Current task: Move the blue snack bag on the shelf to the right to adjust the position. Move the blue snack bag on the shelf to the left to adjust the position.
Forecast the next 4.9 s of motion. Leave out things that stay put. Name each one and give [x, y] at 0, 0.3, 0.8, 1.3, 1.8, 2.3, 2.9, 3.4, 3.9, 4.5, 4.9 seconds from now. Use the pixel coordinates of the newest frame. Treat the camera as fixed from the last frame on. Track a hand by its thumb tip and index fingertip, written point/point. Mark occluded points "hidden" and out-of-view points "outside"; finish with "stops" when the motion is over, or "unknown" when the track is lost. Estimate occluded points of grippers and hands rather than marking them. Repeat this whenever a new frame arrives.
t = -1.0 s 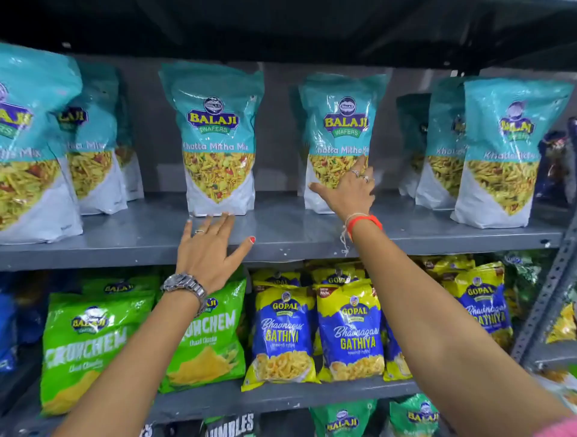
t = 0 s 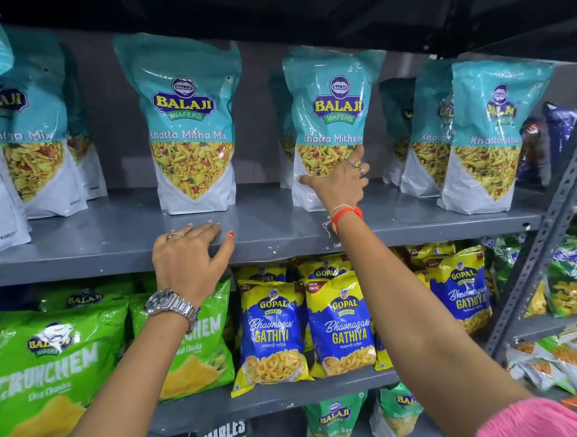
teal Balaji snack bag: [332, 128] [341, 127] [350, 132] [348, 132] [344, 132] stops
teal Balaji snack bag: [187, 126] [187, 126] [187, 126] [187, 126] [187, 126] [187, 126] [187, 126] [183, 128] [178, 128] [167, 128] [164, 130]
left hand: [230, 236]/[218, 235] [230, 235]/[217, 234] [231, 236]/[217, 235] [232, 237]/[217, 235] [231, 237]/[217, 237] [231, 237]/[216, 237] [101, 255]/[92, 240] [97, 249]/[97, 248] [97, 246]/[96, 245] [93, 246]/[93, 244] [92, 244]/[92, 244]
right hand: [299, 176]/[362, 149] [307, 182]/[375, 151] [312, 189]/[389, 154] [311, 187]/[391, 154] [310, 185]/[387, 154] [305, 181]/[390, 157] [175, 181]/[232, 156] [152, 180]/[232, 151] [150, 186]/[231, 152] [135, 198]/[232, 159] [132, 199]/[231, 159]

